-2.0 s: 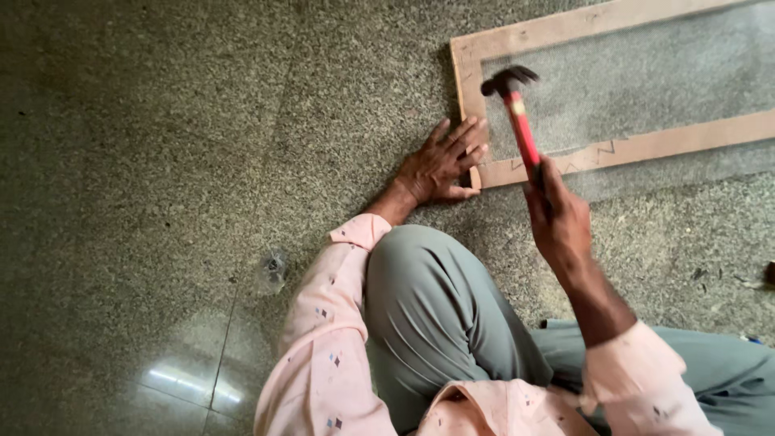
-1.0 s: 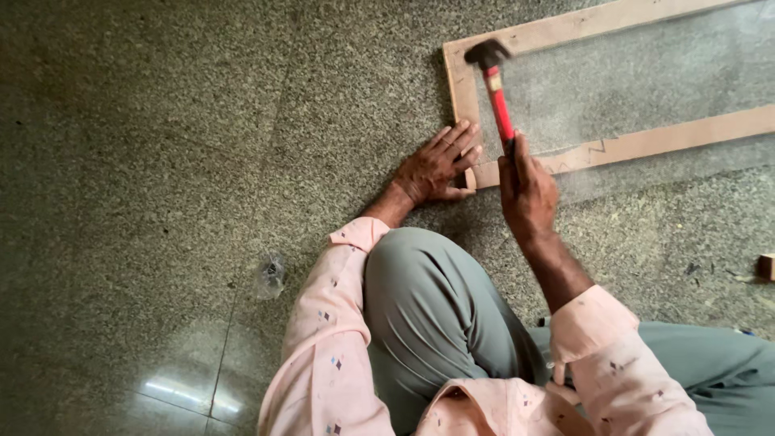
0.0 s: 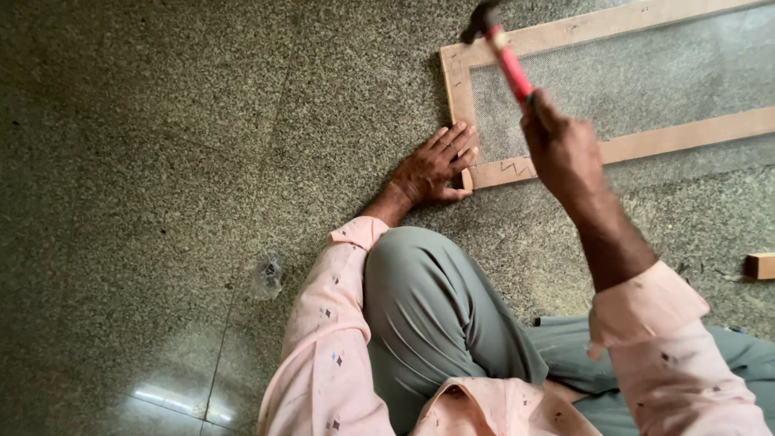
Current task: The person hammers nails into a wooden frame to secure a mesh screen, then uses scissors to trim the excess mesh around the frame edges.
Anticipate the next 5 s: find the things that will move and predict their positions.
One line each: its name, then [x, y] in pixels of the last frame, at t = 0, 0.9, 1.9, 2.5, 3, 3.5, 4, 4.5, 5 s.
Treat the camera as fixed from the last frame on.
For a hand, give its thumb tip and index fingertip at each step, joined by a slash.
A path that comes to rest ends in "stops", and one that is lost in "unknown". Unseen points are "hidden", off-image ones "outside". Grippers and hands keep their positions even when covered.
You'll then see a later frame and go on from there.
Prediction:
red-handled claw hammer: [513, 70] [499, 121] [560, 240] [537, 244] [545, 252] [550, 250] [510, 264] [485, 225] [485, 225]
left hand: [469, 197]/[475, 147] [467, 195]/[475, 147] [341, 181]/[340, 177] [290, 252]/[279, 251] [278, 248]/[272, 246] [307, 246]/[301, 246] [398, 151]/[399, 143] [458, 155]/[458, 152] [462, 141]/[476, 137]
right hand: [530, 115]/[530, 100] [510, 164]/[524, 138] [576, 270]/[576, 283] [561, 273]/[559, 281] [564, 278]/[560, 279] [560, 277]/[556, 269] [526, 293]/[522, 283] [500, 189]/[491, 194] [492, 188]/[493, 210]

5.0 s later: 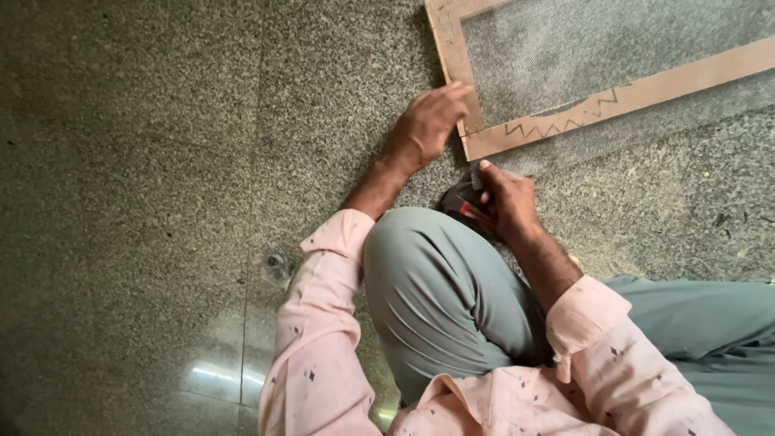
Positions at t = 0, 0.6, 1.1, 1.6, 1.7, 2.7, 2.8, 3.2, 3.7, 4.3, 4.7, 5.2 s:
red-handled claw hammer: [472, 212] [472, 212] hidden hidden hidden [517, 242] [532, 235] [503, 113] [508, 118] [492, 111] [498, 112] [479, 123]
left hand: [448, 116]/[463, 110] [462, 120]/[472, 106] [450, 90]/[453, 79] [455, 78]/[453, 73] [456, 75]/[451, 70] [456, 75]/[452, 69] [456, 75]/[451, 70] [453, 73]/[449, 70] [451, 78]/[446, 72] [466, 165]/[463, 107] stops
right hand: [486, 166]/[489, 191] [484, 204]/[497, 224] [451, 184]/[467, 138] [448, 188]/[465, 139] [446, 189]/[465, 139] [533, 269]/[539, 249] [545, 262]/[547, 243] [512, 171]/[531, 131] [518, 174]/[536, 135] [504, 167]/[521, 132] [502, 164]/[518, 134] [499, 157]/[508, 130]

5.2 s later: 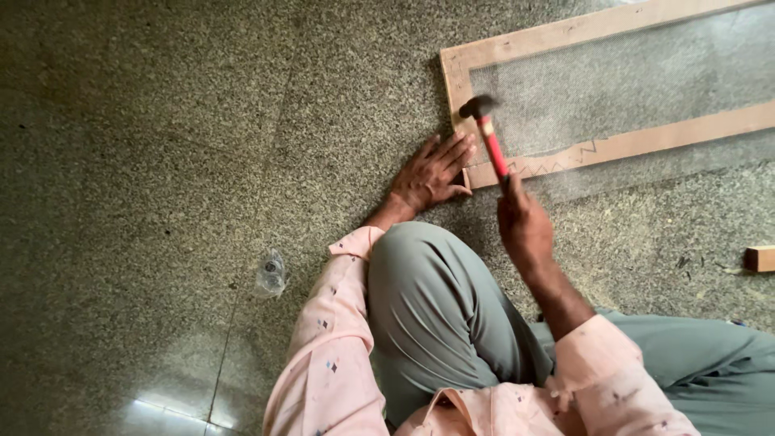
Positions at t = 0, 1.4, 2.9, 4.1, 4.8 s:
red-handled claw hammer: [496, 157] [518, 144] [540, 225] [512, 271] [512, 271]
small metal nail: hidden hidden hidden [473, 163] [479, 146]
left hand: [471, 196]/[473, 145] [472, 197]/[473, 146] [318, 232]/[316, 228] [467, 168]/[467, 162] [476, 149]/[476, 143]
right hand: [507, 192]/[517, 168] [524, 193]/[540, 167] [548, 266]/[552, 243] [516, 230]/[511, 222] [494, 203]/[486, 210]

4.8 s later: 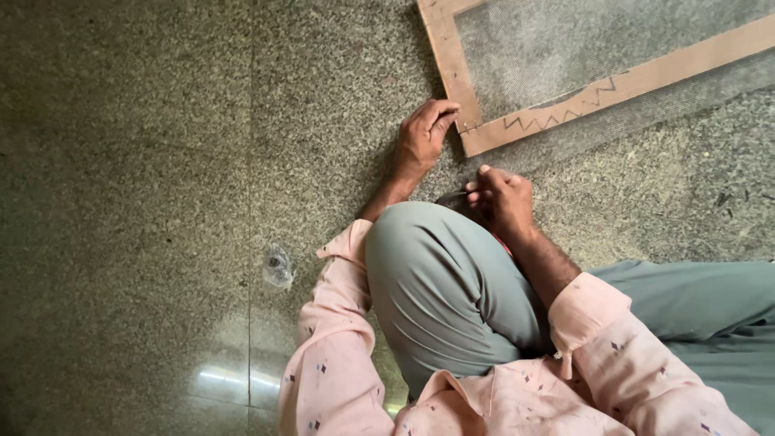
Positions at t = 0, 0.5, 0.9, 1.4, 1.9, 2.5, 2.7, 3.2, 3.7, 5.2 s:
red-handled claw hammer: [503, 245] [503, 245] [501, 236] [514, 216] [512, 167] [509, 158] [518, 170] [515, 160] [509, 121] [514, 169]
left hand: [455, 114]/[455, 107] [466, 121]/[464, 114] [467, 119]/[465, 112] [463, 121]/[461, 115] [467, 117]/[457, 111] [465, 140]/[453, 97] [464, 139]/[452, 96] [459, 139]/[446, 91] stops
right hand: [485, 170]/[478, 178] [486, 167]/[479, 179] [513, 252]/[514, 234] [529, 238]/[540, 226] [519, 197]/[532, 165] [516, 196]/[528, 165] [517, 191]/[534, 165] [511, 192]/[529, 166] [524, 163]/[532, 129] [517, 200]/[526, 174]

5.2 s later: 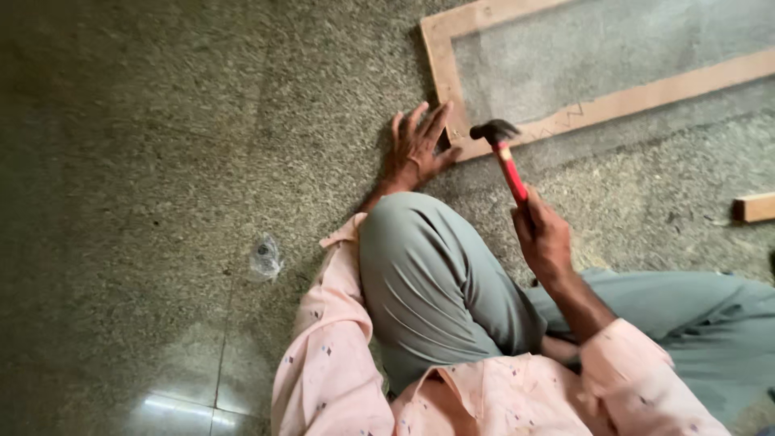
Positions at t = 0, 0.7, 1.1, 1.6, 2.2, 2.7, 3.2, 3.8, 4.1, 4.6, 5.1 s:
red-handled claw hammer: [513, 179] [535, 283] stops
wooden frame with mesh screen: [596, 55] [596, 55] [660, 19] [664, 36] [696, 22] [619, 21] [475, 34] [495, 8] [495, 16] [372, 45] [367, 44]
left hand: [461, 153]/[449, 106] [439, 115]/[428, 80] [438, 46]/[429, 3] [452, 21]/outside [454, 10]/[434, 14] [359, 87]/[363, 97] [198, 64]/[185, 67] [356, 104]/[333, 72] [358, 111]/[337, 81] [306, 110]/[282, 88] [312, 160]/[303, 149]
right hand: [514, 210]/[523, 186] [565, 252]/[568, 239] [590, 155]/[574, 160] [565, 147]/[556, 148] [569, 150]/[565, 147] [479, 122]/[478, 117] [556, 233]/[537, 222] [762, 122]/[745, 129] [746, 115]/[749, 114] [623, 179]/[608, 174] [601, 218]/[617, 207]

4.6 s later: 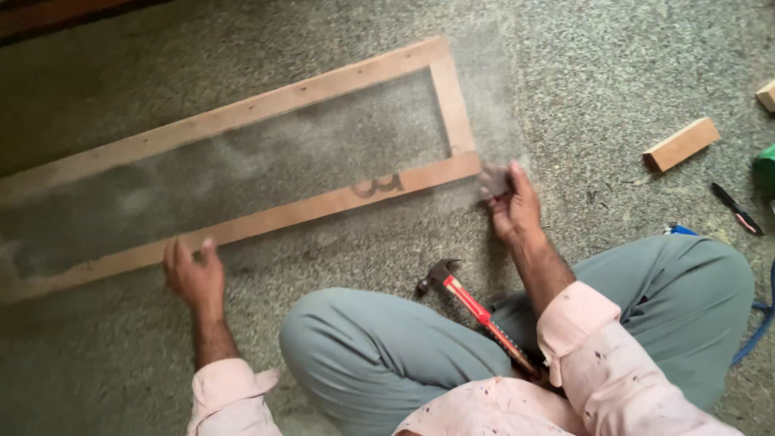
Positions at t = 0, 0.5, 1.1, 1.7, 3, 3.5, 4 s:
red-handled claw hammer: [483, 316] [483, 316] [483, 316] [475, 301] [470, 294] [542, 138] [482, 46]
small metal nail: hidden hidden hidden hidden [230, 260] [420, 39] [424, 31]
left hand: [210, 240]/[182, 232] [226, 284]/[217, 277] [243, 348]/[239, 351] [246, 358]/[242, 359] [226, 265]/[219, 254] [420, 37]/[415, 34] [423, 34]/[419, 33]
right hand: [517, 168]/[503, 168] [513, 212]/[525, 194] [489, 298]/[496, 282] [483, 309]/[492, 296] [475, 306]/[483, 300] [547, 194]/[546, 192] [491, 97]/[499, 68]

